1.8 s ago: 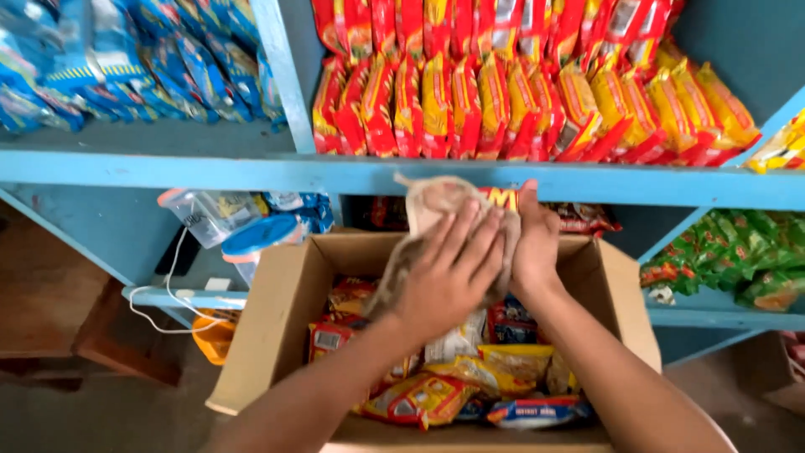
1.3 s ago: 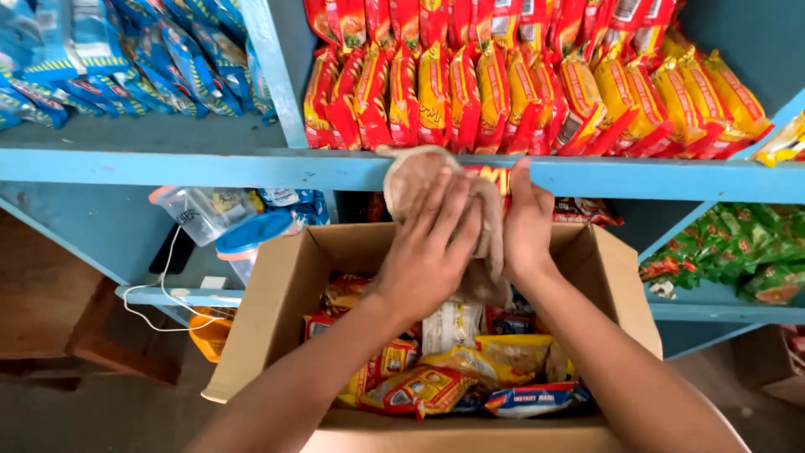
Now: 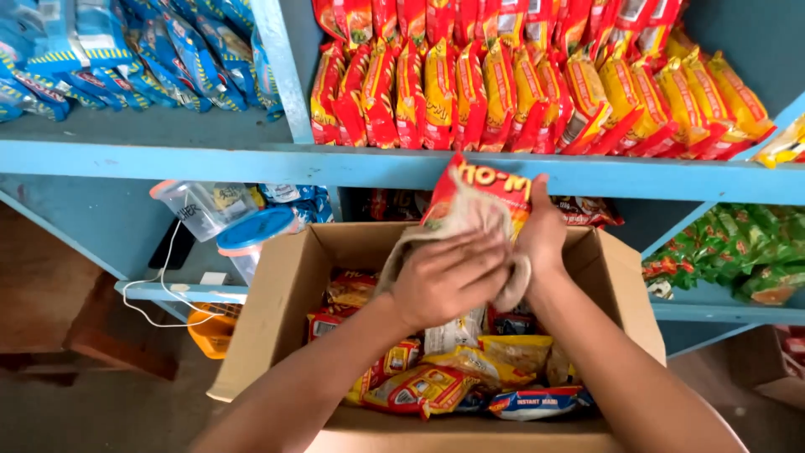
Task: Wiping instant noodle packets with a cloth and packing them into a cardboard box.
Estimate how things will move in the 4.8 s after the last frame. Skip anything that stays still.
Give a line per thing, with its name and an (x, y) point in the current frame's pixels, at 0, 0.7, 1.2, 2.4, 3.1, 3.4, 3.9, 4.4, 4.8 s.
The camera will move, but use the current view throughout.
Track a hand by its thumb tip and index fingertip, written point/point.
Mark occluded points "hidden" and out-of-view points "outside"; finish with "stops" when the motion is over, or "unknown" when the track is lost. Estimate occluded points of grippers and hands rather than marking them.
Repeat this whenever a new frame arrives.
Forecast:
brown star-patterned cloth: (459, 233) (430, 300) (423, 243) (395, 241) (430, 254) (420, 287) (466, 216) (433, 322) (458, 246)
red and yellow Ho-Mi noodle packet: (481, 199) (462, 246) (471, 236) (468, 227) (465, 235) (463, 235) (465, 188) (471, 237) (495, 238)
left hand: (508, 268)/(518, 256) (405, 183)/(419, 200) (410, 202)/(409, 160) (370, 199)/(372, 152) (438, 204)/(428, 159) (434, 188)/(437, 166) (497, 260)/(508, 213) (434, 201)/(428, 179) (478, 243)/(481, 195)
right hand: (538, 172)/(512, 196) (474, 205)/(466, 261) (495, 185)/(489, 222) (522, 180)/(502, 228) (511, 196)/(477, 236) (511, 194)/(454, 194) (539, 193)/(497, 206) (522, 192)/(514, 217) (541, 196)/(519, 212)

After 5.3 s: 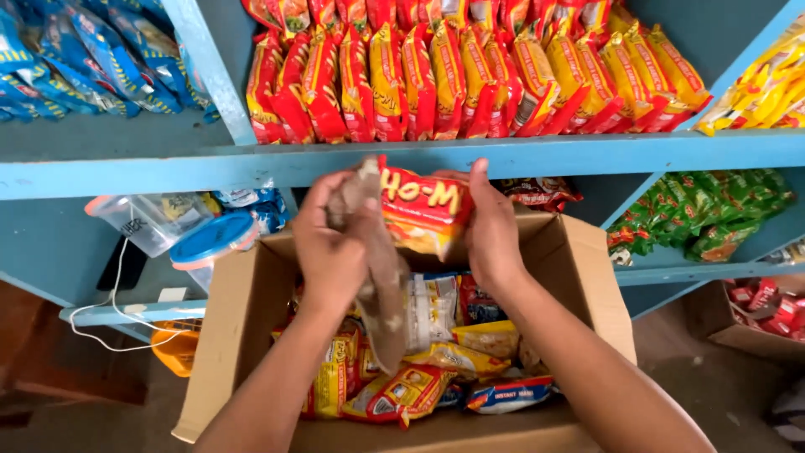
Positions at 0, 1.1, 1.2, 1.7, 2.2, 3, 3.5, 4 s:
brown star-patterned cloth: (380, 264) (407, 204) (418, 207) (386, 307) (438, 215) (408, 268) (405, 295) (404, 296)
red and yellow Ho-Mi noodle packet: (424, 210) (451, 201) (411, 182) (420, 238) (456, 207) (449, 227) (467, 240) (470, 243)
left hand: (378, 199)/(364, 173) (433, 241)/(423, 188) (447, 248)/(442, 193) (371, 176)/(384, 172) (461, 244)/(465, 195) (413, 210)/(402, 164) (402, 226)/(411, 196) (399, 226)/(412, 201)
right hand: (478, 154)/(441, 178) (497, 182)/(462, 181) (475, 199)/(447, 193) (454, 193)/(429, 210) (482, 182)/(465, 186) (474, 184)/(454, 198) (500, 187)/(497, 208) (501, 194)/(500, 213)

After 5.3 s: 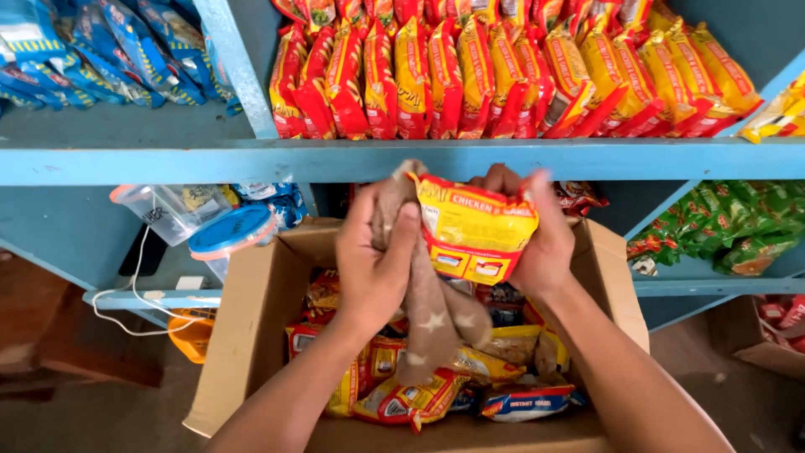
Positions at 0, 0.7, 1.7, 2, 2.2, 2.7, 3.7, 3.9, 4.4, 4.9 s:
brown star-patterned cloth: (425, 296) (396, 280) (419, 250) (402, 223) (410, 258) (392, 267) (414, 279) (400, 287) (394, 271) (375, 269)
red and yellow Ho-Mi noodle packet: (474, 230) (475, 223) (453, 228) (458, 218) (457, 227) (458, 216) (454, 213) (450, 218) (433, 184) (453, 168)
left hand: (411, 210)/(410, 183) (387, 206)/(373, 184) (417, 209)/(405, 154) (446, 235)/(418, 170) (418, 210)/(389, 151) (401, 190)/(384, 156) (457, 231)/(399, 151) (409, 192)/(382, 138) (373, 185)/(364, 168) (354, 172)/(347, 145)
right hand: (552, 178)/(494, 205) (539, 204)/(508, 179) (480, 199)/(443, 226) (482, 203)/(445, 240) (505, 191)/(462, 220) (516, 153)/(479, 175) (458, 259)/(427, 214) (476, 258)/(436, 199) (445, 236)/(454, 157) (472, 212)/(485, 155)

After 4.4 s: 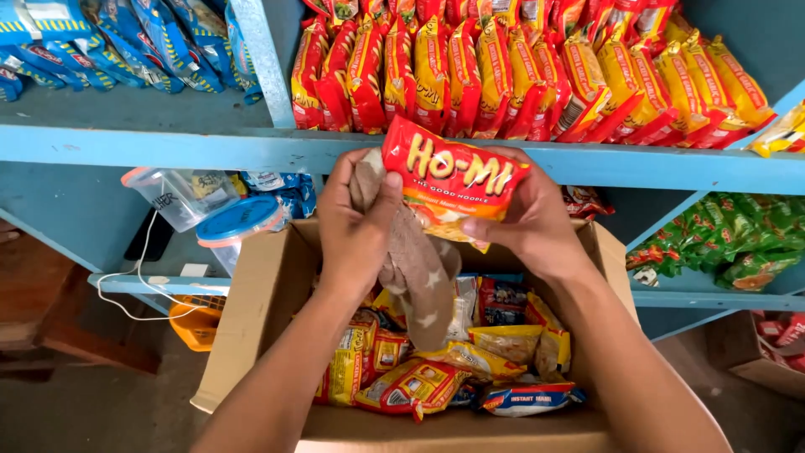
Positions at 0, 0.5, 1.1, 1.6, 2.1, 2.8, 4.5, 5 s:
brown star-patterned cloth: (413, 262) (396, 258) (407, 265) (405, 218) (436, 255) (465, 282) hidden hidden
red and yellow Ho-Mi noodle packet: (453, 180) (474, 165) (511, 133) (521, 142) (457, 223) (486, 191) outside outside
left hand: (397, 176)/(389, 159) (382, 161)/(376, 136) (430, 195)/(415, 164) (383, 155)/(386, 140) (453, 204)/(445, 155) (438, 224)/(438, 195) unknown
right hand: (462, 231)/(475, 154) (491, 209)/(506, 154) (577, 135)/(549, 115) (604, 152)/(561, 121) (470, 214)/(454, 197) (503, 257)/(512, 151) (592, 12)/outside outside

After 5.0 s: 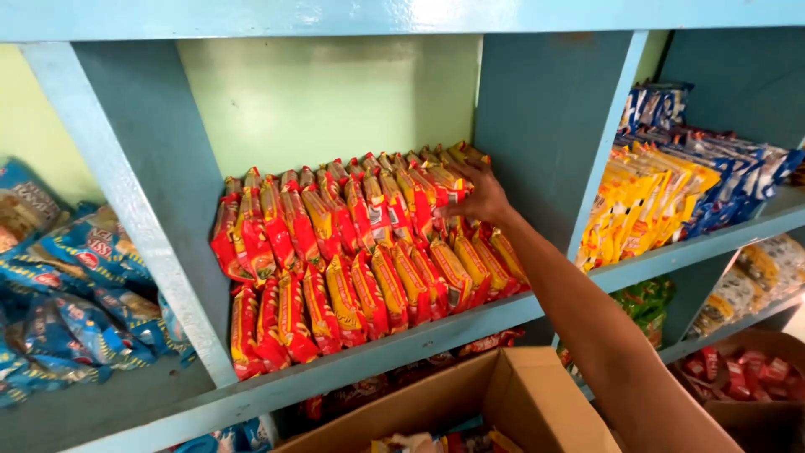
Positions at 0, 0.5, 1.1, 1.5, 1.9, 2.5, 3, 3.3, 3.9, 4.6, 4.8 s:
red and yellow Ho-Mi noodle packet: (450, 185) (481, 197) stops
red and yellow Ho-Mi noodle packet: hidden outside outside outside outside (442, 399) (444, 441) outside (439, 445) (413, 439) (363, 423)
right hand: (441, 219)/(450, 162) (489, 336)/(473, 310) outside outside outside (469, 383)/(443, 378) (442, 425)/(421, 438) (458, 402)/(425, 430) (457, 415)/(458, 411) (444, 347)/(439, 390) (438, 393)/(443, 427)

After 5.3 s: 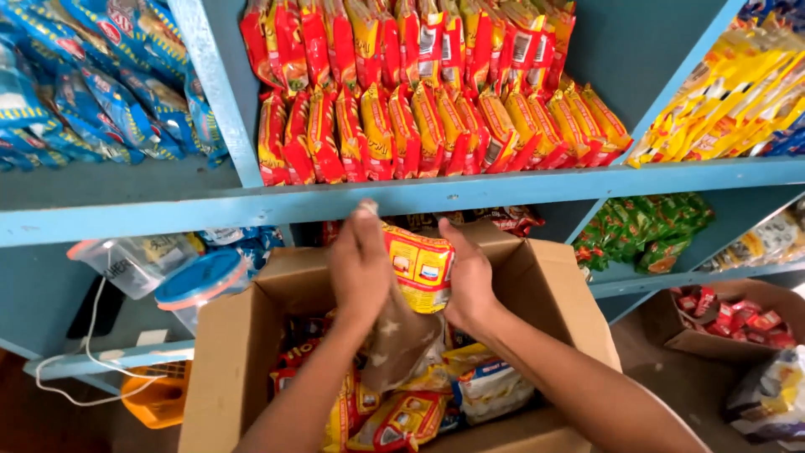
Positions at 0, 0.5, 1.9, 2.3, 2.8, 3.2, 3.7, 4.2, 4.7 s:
brown star-patterned cloth: (396, 321) (386, 281) (379, 313) (408, 272) (419, 335) (427, 313) (419, 330) (410, 323) (418, 331)
red and yellow Ho-Mi noodle packet: (418, 268) (427, 237) (383, 217) (432, 225) (418, 252) (438, 249) (451, 250) (442, 267) (442, 255)
left hand: (367, 214)/(377, 203) (415, 241)/(396, 210) (434, 264)/(430, 253) (435, 236)/(412, 190) (394, 225)/(388, 201) (405, 195)/(413, 201) (431, 205)/(425, 177) (391, 181)/(419, 206) (395, 193)/(409, 212)
right hand: (449, 215)/(435, 245) (460, 213)/(435, 240) (459, 258)/(420, 224) (472, 209)/(432, 209) (462, 238)/(444, 233) (484, 237)/(462, 228) (470, 222)/(447, 221) (452, 228)/(431, 236) (454, 220)/(433, 225)

